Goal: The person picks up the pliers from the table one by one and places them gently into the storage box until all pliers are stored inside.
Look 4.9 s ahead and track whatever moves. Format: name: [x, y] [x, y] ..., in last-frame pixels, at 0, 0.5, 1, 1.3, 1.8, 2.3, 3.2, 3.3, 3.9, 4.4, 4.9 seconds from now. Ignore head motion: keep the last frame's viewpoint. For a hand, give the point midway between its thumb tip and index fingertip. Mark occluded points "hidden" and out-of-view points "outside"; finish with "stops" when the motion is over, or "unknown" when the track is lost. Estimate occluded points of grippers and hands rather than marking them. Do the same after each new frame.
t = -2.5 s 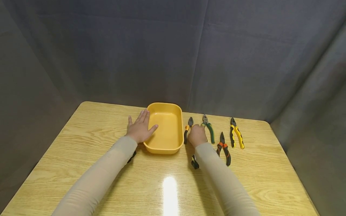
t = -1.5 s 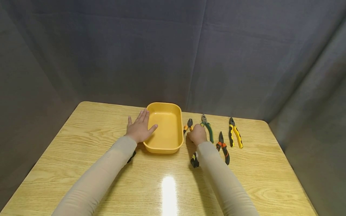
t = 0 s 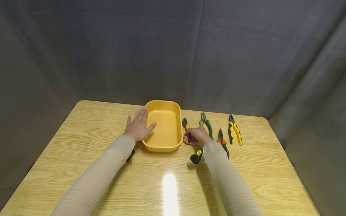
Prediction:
small pliers with orange and black handles: [187, 128] [187, 128] [187, 128] [187, 128] [187, 129] [187, 128] [187, 127] [187, 127] [189, 126] [190, 123] [192, 121]
right hand: [185, 132] [186, 129] [186, 129] [186, 129] [186, 130] [186, 128] [188, 128] [188, 128] [190, 126] [192, 123] [193, 122]

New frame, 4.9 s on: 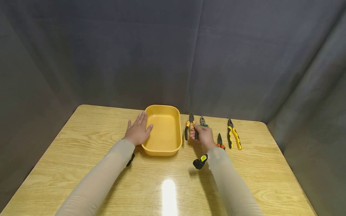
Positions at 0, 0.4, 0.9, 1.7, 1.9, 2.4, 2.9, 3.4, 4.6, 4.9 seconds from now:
small pliers with orange and black handles: [191, 125] [189, 123] [186, 120] [176, 119] [174, 118] [169, 117] [166, 119] [162, 121] [159, 125] [158, 126]
right hand: [192, 125] [191, 124] [187, 122] [178, 120] [176, 119] [171, 119] [169, 120] [165, 121] [162, 124] [162, 126]

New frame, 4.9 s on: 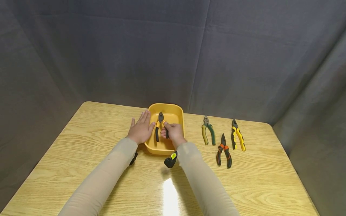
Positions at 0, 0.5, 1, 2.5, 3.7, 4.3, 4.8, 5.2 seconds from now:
small pliers with orange and black handles: [161, 125] [160, 128] [160, 129] [157, 132] stops
right hand: [164, 124] [164, 127] [163, 128] [161, 131] stops

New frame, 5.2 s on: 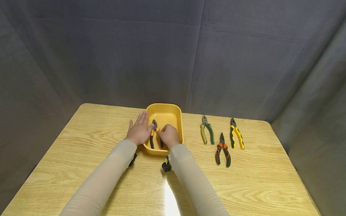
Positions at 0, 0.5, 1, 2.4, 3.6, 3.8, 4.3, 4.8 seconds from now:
right hand: [161, 132] [163, 130] [165, 125] [172, 116] [183, 118] [185, 119] [189, 121] [195, 121]

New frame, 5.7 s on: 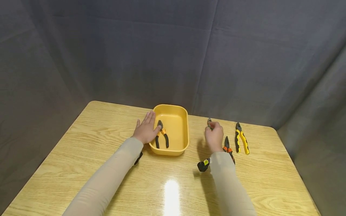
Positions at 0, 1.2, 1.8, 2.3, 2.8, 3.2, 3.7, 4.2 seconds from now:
right hand: [207, 123] [213, 127] [213, 129] stops

